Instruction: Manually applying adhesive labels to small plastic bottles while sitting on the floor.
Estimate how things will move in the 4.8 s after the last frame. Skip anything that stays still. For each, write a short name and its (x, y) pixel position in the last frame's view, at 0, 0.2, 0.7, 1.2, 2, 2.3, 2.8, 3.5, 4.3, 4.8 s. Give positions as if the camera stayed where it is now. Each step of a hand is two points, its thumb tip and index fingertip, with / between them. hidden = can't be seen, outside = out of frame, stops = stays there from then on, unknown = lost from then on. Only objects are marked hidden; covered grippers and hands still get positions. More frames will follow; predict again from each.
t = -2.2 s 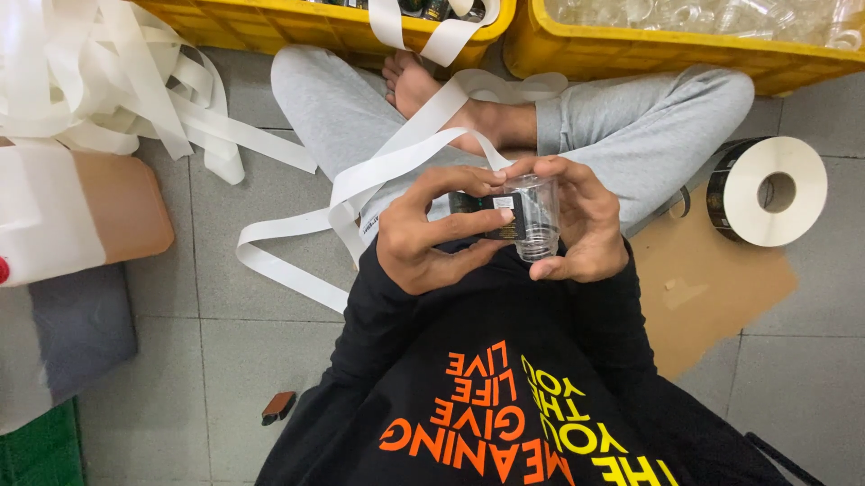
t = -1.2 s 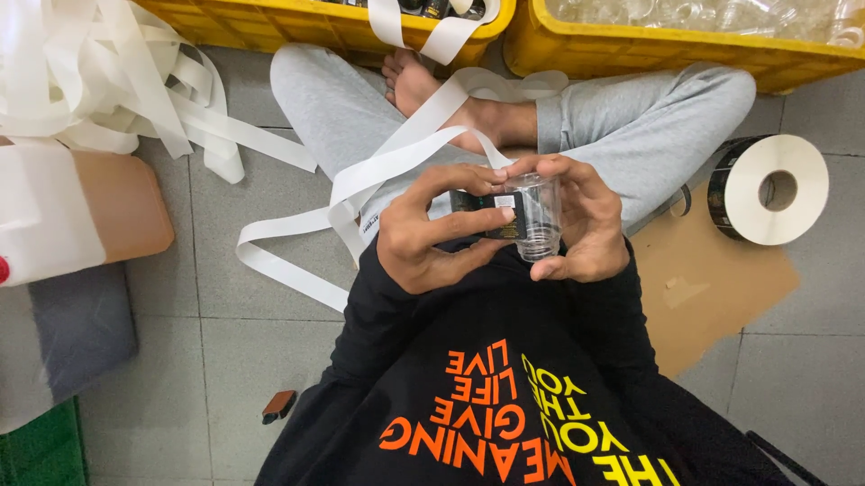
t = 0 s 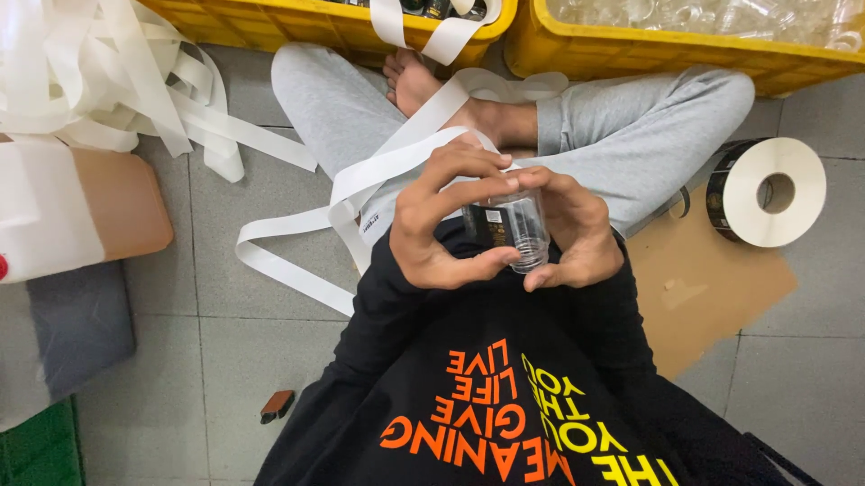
small clear plastic bottle with black label: (520, 227) (519, 230) (519, 230) (519, 226) (492, 199) (494, 201) (501, 200) stops
left hand: (525, 249)/(518, 184) (508, 221)/(515, 193) (497, 206)/(518, 191) (514, 225)/(515, 185) (484, 192)/(481, 165) (489, 194)/(487, 163) (481, 186)/(488, 162) (505, 204)/(494, 159) (493, 189)/(491, 161) (509, 210)/(495, 160)
right hand: (523, 290)/(522, 178) (521, 286)/(517, 181) (523, 293)/(507, 183) (531, 291)/(502, 174) (503, 240)/(523, 170) (508, 239)/(526, 172) (520, 230)/(538, 168) (530, 220)/(547, 161) (534, 215)/(553, 160) (540, 217)/(557, 164)

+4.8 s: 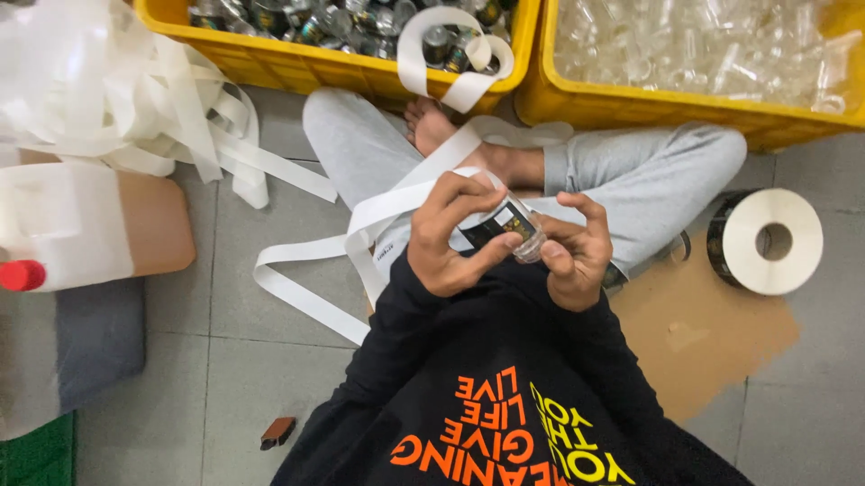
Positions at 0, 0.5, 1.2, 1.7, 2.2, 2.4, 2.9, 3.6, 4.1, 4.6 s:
left hand: (520, 237)/(508, 191) (523, 246)/(507, 195) (510, 228)/(506, 190) (496, 213)/(507, 183) (492, 210)/(508, 181) (522, 232)/(507, 180) (504, 214)/(506, 178) (519, 227)/(508, 175) (524, 234)/(506, 174) (497, 210)/(505, 173)
right hand: (547, 245)/(564, 197) (550, 247)/(565, 201) (553, 239)/(565, 196) (553, 235)/(560, 192) (553, 232)/(561, 185) (546, 232)/(558, 183) (556, 229)/(563, 184) (528, 240)/(539, 214) stops

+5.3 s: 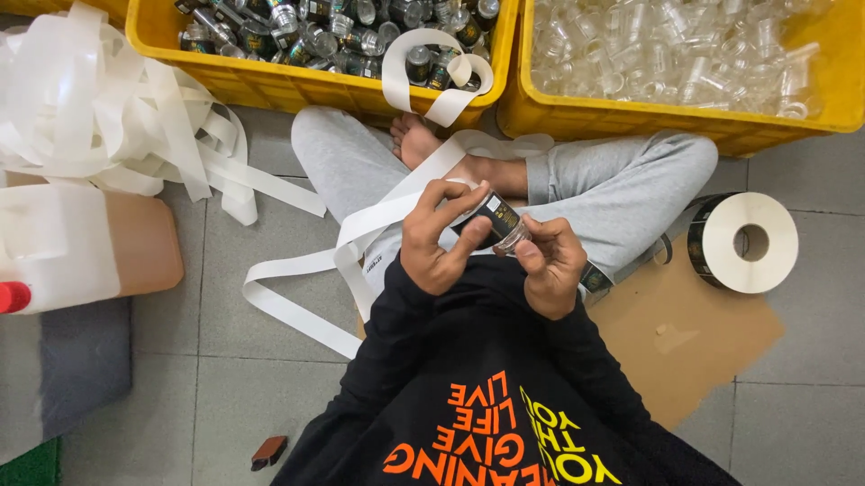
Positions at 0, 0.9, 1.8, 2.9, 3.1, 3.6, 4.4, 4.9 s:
left hand: (488, 219)/(489, 185) (513, 238)/(493, 177) (492, 222)/(494, 181) (513, 246)/(497, 176) (501, 234)/(495, 180) (507, 242)/(495, 182) (491, 226)/(498, 176) (484, 220)/(498, 173)
right hand: (519, 240)/(517, 222) (529, 243)/(528, 224) (530, 236)/(524, 220) (539, 234)/(532, 222) (537, 235)/(528, 225) (539, 234)/(530, 227) (547, 228)/(537, 221) (550, 227)/(539, 219)

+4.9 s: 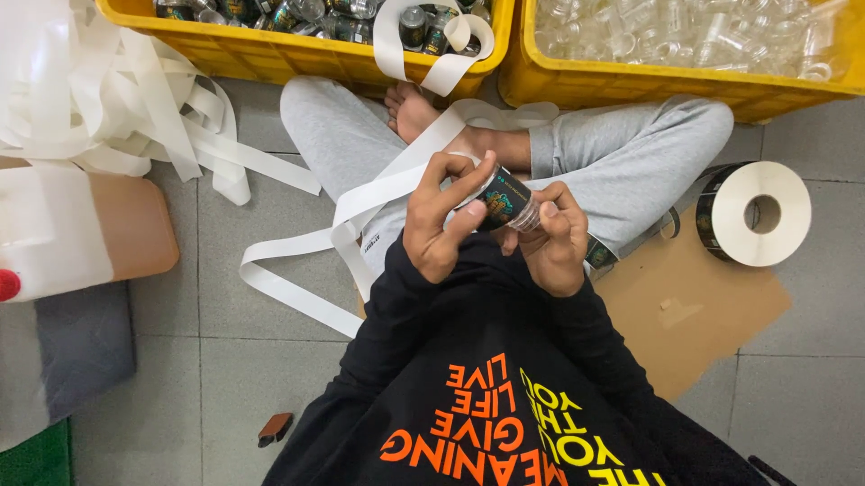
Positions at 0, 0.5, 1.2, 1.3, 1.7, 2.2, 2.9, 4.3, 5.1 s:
left hand: (481, 201)/(495, 150) (481, 195)/(501, 151) (472, 182)/(493, 145) (501, 207)/(493, 147) (483, 187)/(491, 149) (493, 198)/(494, 152) (479, 190)/(496, 154) (506, 209)/(497, 152) (511, 210)/(495, 148)
right hand: (551, 207)/(540, 199) (560, 198)/(557, 157) (498, 223)/(516, 201) (499, 219)/(518, 206) (513, 212)/(521, 205) (516, 219)/(523, 219) (527, 216)/(532, 233) (538, 208)/(517, 240) (541, 204)/(507, 235)

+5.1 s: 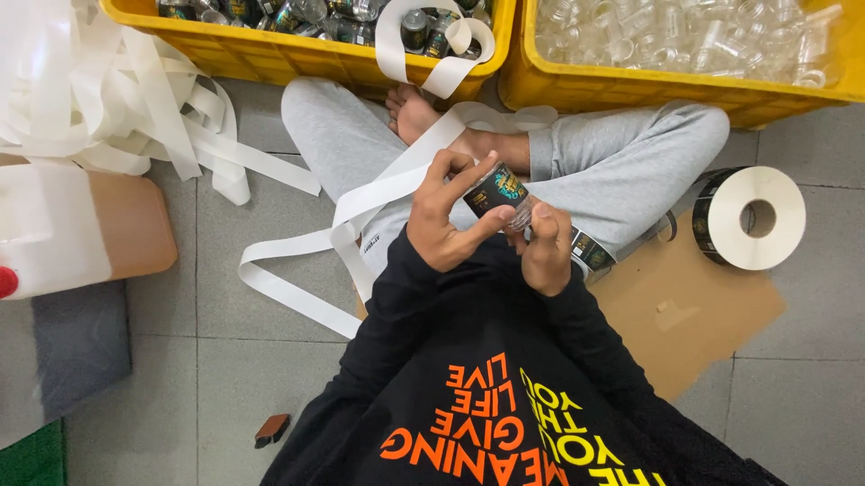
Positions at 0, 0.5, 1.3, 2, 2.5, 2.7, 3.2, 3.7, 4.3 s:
left hand: (512, 211)/(497, 149) (487, 191)/(502, 150) (502, 197)/(505, 155) (502, 202)/(504, 159) (498, 202)/(493, 163) (493, 199)/(492, 165) (495, 200)/(496, 162) (512, 220)/(494, 169) (505, 218)/(491, 172)
right hand: (541, 205)/(507, 236) (541, 202)/(507, 231) (548, 199)/(512, 239) (558, 190)/(526, 234) (554, 194)/(525, 237) (548, 193)/(523, 233) (549, 186)/(535, 235) (545, 181)/(522, 227) (536, 188)/(514, 233)

